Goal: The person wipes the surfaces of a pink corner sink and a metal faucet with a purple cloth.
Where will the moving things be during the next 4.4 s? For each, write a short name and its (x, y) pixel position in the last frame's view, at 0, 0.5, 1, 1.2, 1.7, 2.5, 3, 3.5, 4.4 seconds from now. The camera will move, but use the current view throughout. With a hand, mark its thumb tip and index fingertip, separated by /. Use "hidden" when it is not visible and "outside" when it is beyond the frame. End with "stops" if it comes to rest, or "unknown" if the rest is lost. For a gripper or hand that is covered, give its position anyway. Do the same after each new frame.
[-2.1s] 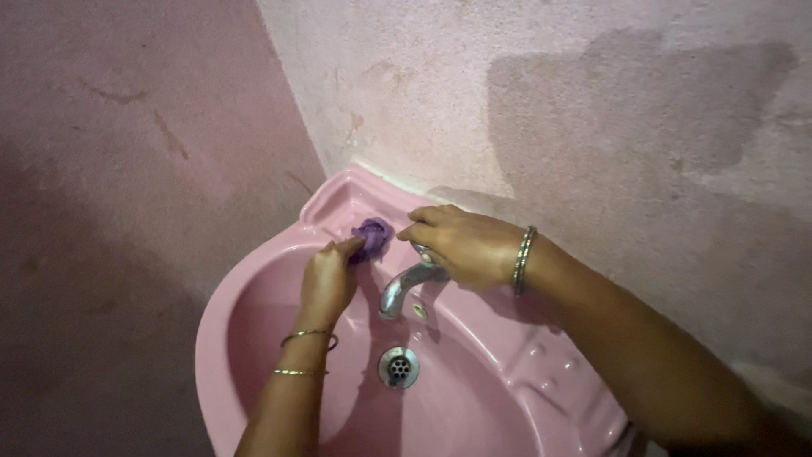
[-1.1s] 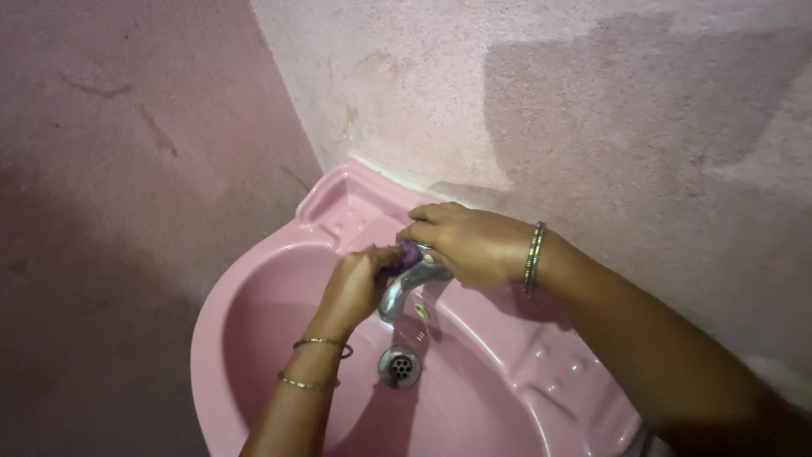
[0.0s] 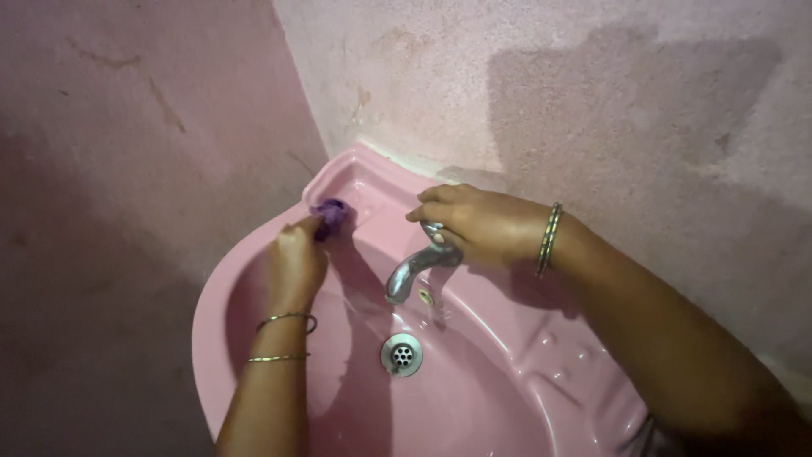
purple cloth: (331, 217) (310, 212) (319, 209) (328, 211) (339, 219) (317, 211) (310, 211) (305, 217) (282, 214)
left hand: (313, 239)/(324, 221) (302, 229)/(297, 211) (308, 224)/(305, 205) (314, 228)/(314, 206) (325, 234)/(329, 216) (307, 228)/(304, 210) (299, 226)/(297, 205) (300, 231)/(293, 211) (292, 235)/(284, 223)
right hand: (435, 235)/(409, 219) (380, 260)/(379, 253) (370, 311)/(375, 285) (372, 311)/(377, 286) (368, 315)/(371, 288) (384, 320)/(377, 288) (398, 321)/(372, 283) (400, 295)/(378, 278) (397, 303)/(377, 283)

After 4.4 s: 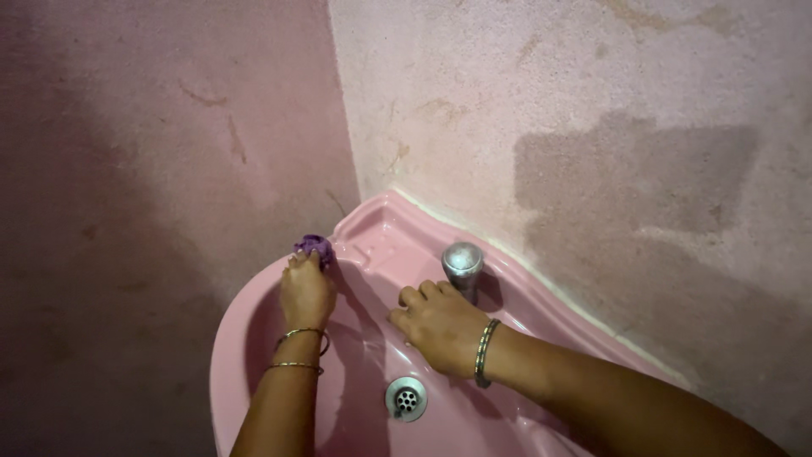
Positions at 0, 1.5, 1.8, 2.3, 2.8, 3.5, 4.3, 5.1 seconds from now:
purple cloth: (315, 249) (386, 241) (392, 235) (403, 257) (346, 267) (278, 334) (346, 405) outside
left hand: (321, 269)/(315, 257) (389, 253)/(383, 233) (395, 249)/(386, 230) (401, 267)/(408, 254) (330, 281)/(346, 269) (275, 352)/(277, 356) (348, 393)/(327, 314) (304, 358)/(288, 326)
right hand: (412, 341)/(395, 320) (416, 344)/(395, 321) (419, 344)/(399, 323) (414, 349)/(390, 331) (411, 354)/(390, 334) (412, 349)/(391, 332) (383, 403)/(354, 379) outside/(353, 431)

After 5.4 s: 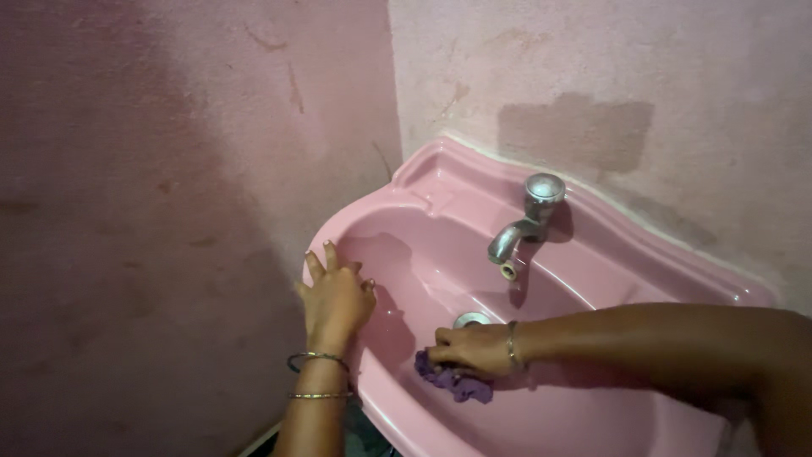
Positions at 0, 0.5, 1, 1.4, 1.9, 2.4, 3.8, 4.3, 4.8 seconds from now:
purple cloth: (453, 378) (411, 304) (380, 300) (405, 222) (354, 231) (375, 339) (380, 310) (434, 246) (504, 314)
left hand: (370, 285)/(357, 267) (364, 282)/(354, 260) (363, 283)/(352, 255) (366, 276)/(344, 247) (362, 260)/(330, 238) (360, 248)/(330, 234) (377, 289)/(354, 278) (372, 287)/(352, 271) (369, 283)/(350, 268)
right hand: (462, 379)/(435, 365) (415, 301)/(401, 290) (388, 314)/(376, 290) (430, 235)/(413, 213) (366, 255)/(360, 233) (391, 344)/(366, 328) (403, 316)/(396, 301) (471, 286)/(455, 250) (538, 346)/(532, 324)

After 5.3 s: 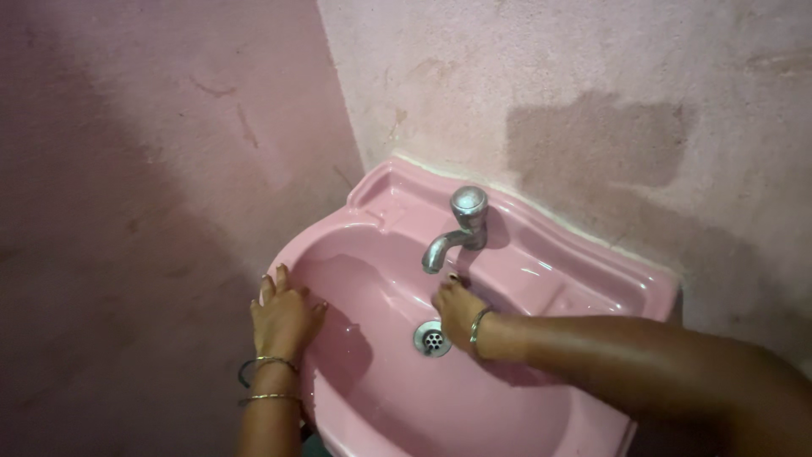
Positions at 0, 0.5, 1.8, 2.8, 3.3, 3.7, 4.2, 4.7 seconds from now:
purple cloth: (443, 325) (420, 331) (430, 238) (418, 265) (397, 268) (416, 252) (420, 258) (444, 287)
left hand: (323, 304)/(309, 294) (334, 287)/(308, 278) (429, 227)/(433, 220) (425, 268)/(429, 258) (403, 272)/(390, 253) (425, 258)/(409, 253) (425, 261)/(410, 255) (437, 270)/(429, 253)
right hand: (477, 339)/(466, 315) (422, 316)/(391, 311) (440, 209)/(433, 203) (444, 224)/(434, 220) (442, 250)/(425, 239) (441, 257)/(422, 243) (447, 262)/(423, 239) (448, 267)/(426, 237)

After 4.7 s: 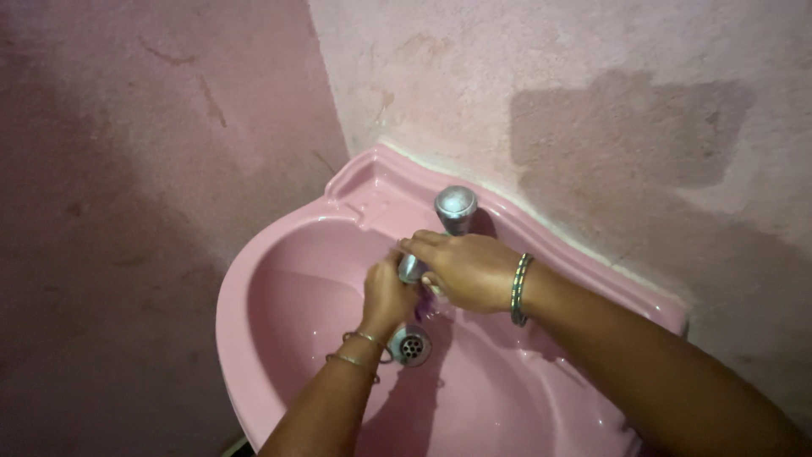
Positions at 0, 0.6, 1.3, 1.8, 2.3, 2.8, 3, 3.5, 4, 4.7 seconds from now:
purple cloth: (422, 305) (411, 314) (373, 276) (345, 259) (388, 340) (382, 344) (380, 345) (359, 311) (359, 292) (353, 362)
left hand: (419, 278)/(412, 258) (421, 293)/(422, 284) (387, 273)/(374, 257) (356, 271)/(342, 245) (318, 250)/(289, 235) (316, 253)/(280, 247) (326, 263)/(289, 252) (332, 268)/(291, 260) (333, 271)/(291, 260) (331, 269)/(297, 264)
right hand: (429, 281)/(406, 246) (427, 287)/(405, 245) (424, 287)/(405, 242) (424, 288)/(403, 245) (406, 298)/(387, 269) (418, 351)/(396, 342) (415, 364)/(393, 349) (378, 327)/(362, 311) (387, 327)/(372, 313) (385, 391)/(375, 366)

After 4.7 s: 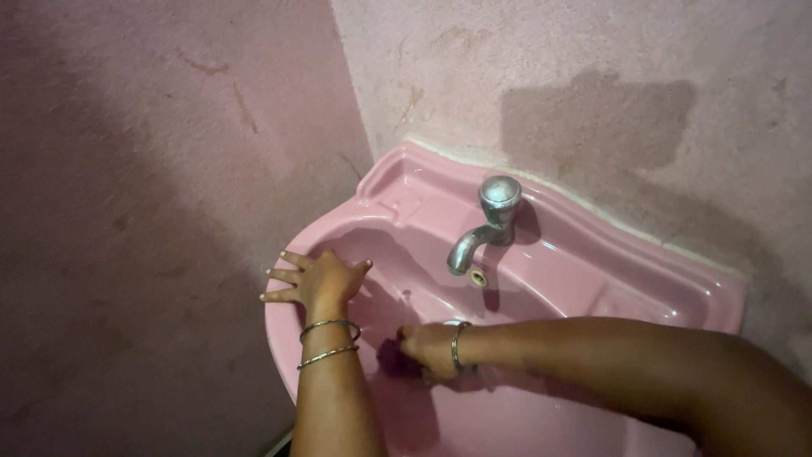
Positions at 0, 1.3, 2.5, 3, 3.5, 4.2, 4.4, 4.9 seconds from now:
purple cloth: (396, 355) (386, 319) (384, 313) (377, 335) (367, 288) (354, 219) (351, 210) (305, 303)
left hand: (369, 264)/(332, 262) (371, 265)/(329, 258) (371, 265)/(327, 255) (381, 247)/(335, 227) (378, 245)/(337, 224) (330, 218)/(304, 219) (332, 211)/(310, 209) (326, 209)/(310, 206)
right hand: (431, 382)/(418, 358) (426, 346)/(413, 330) (409, 320)/(399, 306) (372, 329)/(358, 292) (366, 363)/(344, 334) (373, 259)/(361, 233) (365, 258)/(350, 231) (357, 342)/(327, 316)

